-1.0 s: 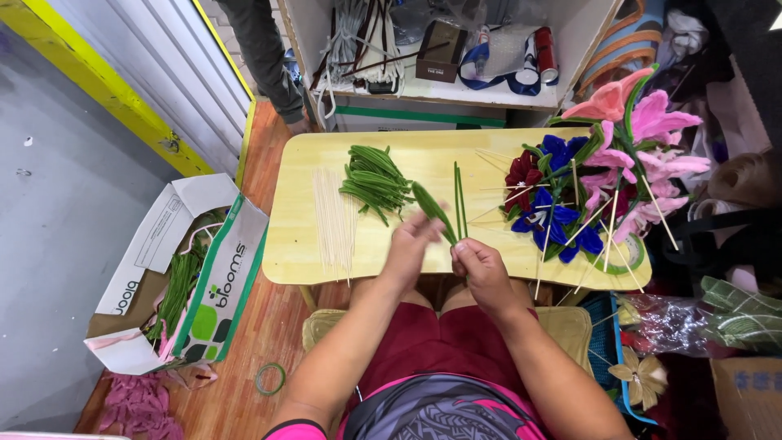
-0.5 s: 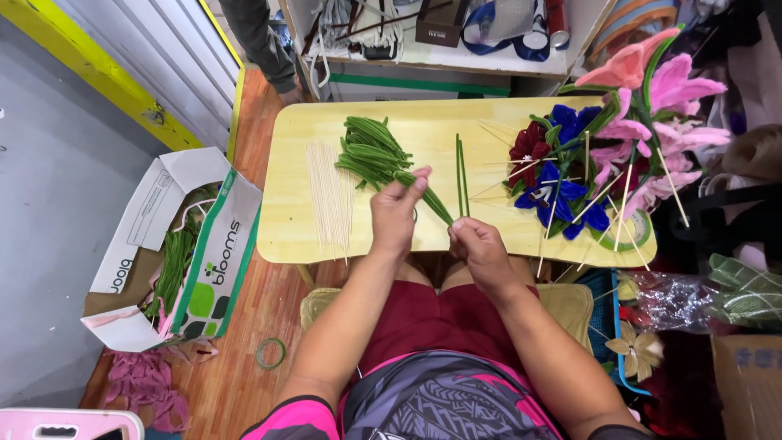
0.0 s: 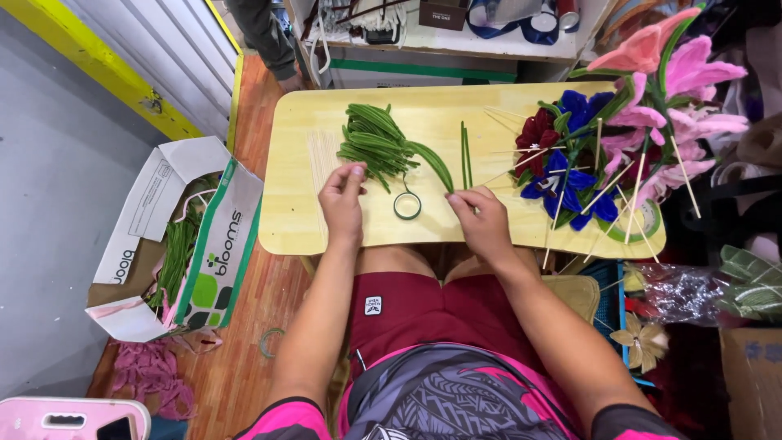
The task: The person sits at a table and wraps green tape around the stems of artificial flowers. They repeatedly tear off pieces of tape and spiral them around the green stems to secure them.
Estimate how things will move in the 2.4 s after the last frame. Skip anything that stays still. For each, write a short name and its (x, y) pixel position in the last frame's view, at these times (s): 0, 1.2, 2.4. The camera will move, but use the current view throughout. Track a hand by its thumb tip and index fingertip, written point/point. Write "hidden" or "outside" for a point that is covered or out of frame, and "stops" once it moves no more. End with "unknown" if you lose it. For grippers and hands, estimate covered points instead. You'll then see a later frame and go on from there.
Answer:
green wrapped stem: (469, 165) (458, 167) (474, 261)
left hand: (360, 168)/(360, 163) (441, 193)/(441, 189) (418, 149)/(433, 156)
right hand: (450, 196)/(447, 192) (464, 197)/(472, 203) (462, 233)/(447, 227)

